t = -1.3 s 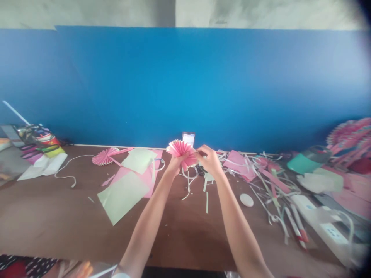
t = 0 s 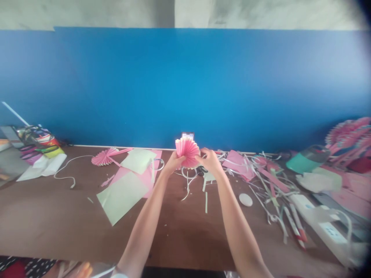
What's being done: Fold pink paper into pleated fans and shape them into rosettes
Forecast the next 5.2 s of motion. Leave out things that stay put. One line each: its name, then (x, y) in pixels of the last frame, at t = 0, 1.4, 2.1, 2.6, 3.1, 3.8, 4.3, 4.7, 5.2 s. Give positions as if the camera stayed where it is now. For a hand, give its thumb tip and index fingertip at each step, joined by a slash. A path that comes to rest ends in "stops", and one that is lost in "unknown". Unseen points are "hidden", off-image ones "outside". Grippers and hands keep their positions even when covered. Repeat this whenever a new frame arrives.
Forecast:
pink pleated paper fan: (188, 153) (186, 152) (180, 149) (179, 168) (186, 171) (194, 169) (190, 186) (187, 183) (183, 179)
left hand: (185, 158)/(186, 153) (180, 149)/(180, 149) (178, 149)/(179, 148) (181, 174)/(183, 170) (188, 179)/(189, 174) (187, 178)/(187, 170) (187, 180)/(186, 169) (185, 179)/(181, 169) (181, 174)/(177, 167)

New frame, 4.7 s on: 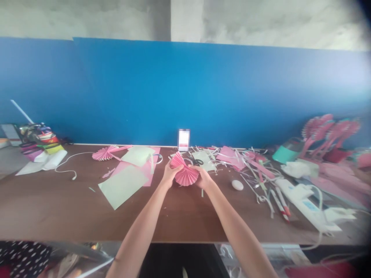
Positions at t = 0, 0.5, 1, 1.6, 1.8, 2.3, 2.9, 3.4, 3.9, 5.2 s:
pink pleated paper fan: (185, 171) (181, 168) (186, 176) (188, 188) (188, 189) (187, 183) (184, 172) (183, 169) (186, 170) (187, 171)
left hand: (182, 167)/(179, 159) (179, 163)/(175, 159) (180, 166)/(179, 165) (182, 177)/(183, 171) (184, 182)/(187, 172) (187, 179)/(185, 167) (180, 166)/(178, 163) (177, 164)/(173, 161) (185, 169)/(183, 164) (182, 168)/(182, 168)
right hand: (190, 166)/(186, 168) (186, 168)/(187, 165) (190, 170)/(191, 168) (192, 180)/(190, 178) (191, 180)/(187, 172) (189, 176)/(188, 167) (189, 167)/(192, 159) (187, 168)/(190, 161) (192, 168)/(192, 164) (193, 170)/(190, 165)

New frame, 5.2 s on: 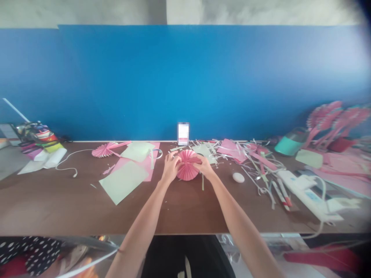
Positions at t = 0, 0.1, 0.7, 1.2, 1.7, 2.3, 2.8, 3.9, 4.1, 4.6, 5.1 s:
right hand: (193, 164)/(190, 159) (194, 163)/(191, 158) (190, 163)/(190, 160) (187, 164)/(186, 165) (188, 164)/(187, 166) (193, 164)/(188, 165) (189, 165)/(189, 167) (187, 166)/(183, 167) stops

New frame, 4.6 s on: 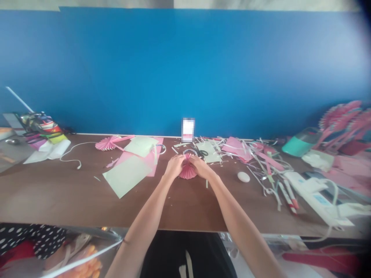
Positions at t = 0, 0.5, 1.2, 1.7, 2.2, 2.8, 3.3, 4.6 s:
pink pleated paper fan: (187, 167) (187, 166) (194, 174) (195, 176) (192, 168) (190, 177) (189, 183) (189, 183)
thin white tape roll: hidden hidden (190, 155) (189, 156) (198, 140) (195, 145) (188, 153) (186, 153)
left hand: (181, 163)/(187, 162) (184, 162)/(186, 161) (188, 167)/(186, 167) (190, 167)/(189, 165) (186, 157)/(187, 153) (184, 160)/(184, 158) (179, 152)/(184, 158) (183, 154)/(183, 155)
right hand: (191, 163)/(186, 164) (193, 163)/(189, 164) (198, 170)/(197, 172) (188, 161)/(187, 161) (202, 140)/(201, 141) (198, 143)/(198, 146) (187, 153)/(188, 154) (181, 152)/(183, 154)

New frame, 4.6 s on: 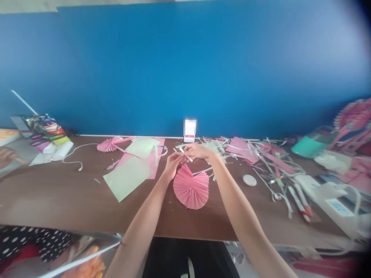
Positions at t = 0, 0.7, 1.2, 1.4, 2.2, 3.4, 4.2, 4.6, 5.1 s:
pink pleated paper fan: (191, 188) (191, 188) (191, 188) (191, 188) (191, 188) (188, 150) (186, 154) (186, 163) (195, 173)
thin white tape roll: (188, 154) (192, 153) (192, 154) (193, 155) (196, 156) (212, 145) (195, 150) (193, 158) (194, 157)
left hand: (184, 156)/(185, 157) (177, 151)/(177, 153) (185, 156)/(185, 154) (185, 155)/(185, 154) (178, 152)/(180, 151) (178, 152)/(173, 154) (181, 152)/(179, 148) (184, 156)/(179, 147) (184, 164)/(185, 161)
right hand: (183, 154)/(184, 156) (191, 146)/(195, 151) (191, 153)/(192, 155) (191, 153)/(192, 156) (188, 152)/(189, 156) (208, 135)/(206, 138) (187, 146)/(185, 143) (182, 152)/(181, 156) (185, 149)/(184, 152)

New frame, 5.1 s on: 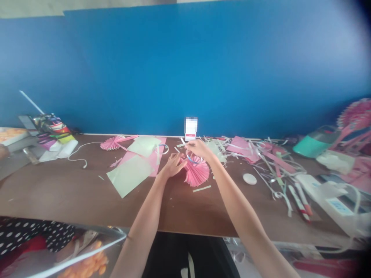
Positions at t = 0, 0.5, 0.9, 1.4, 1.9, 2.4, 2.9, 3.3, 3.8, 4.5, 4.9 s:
pink pleated paper fan: (196, 171) (196, 169) (188, 150) (187, 162) (190, 168) stops
thin white tape roll: (195, 156) (200, 150) (200, 142) (196, 156) (202, 160) stops
left hand: (185, 163)/(186, 159) (187, 167)/(186, 166) (180, 154)/(179, 154) (180, 154)/(180, 150) (184, 156)/(185, 152) stops
right hand: (186, 147)/(185, 151) (193, 141)/(193, 144) (191, 140)/(188, 142) (186, 153)/(187, 157) (190, 154)/(196, 158) (191, 158)/(194, 161) stops

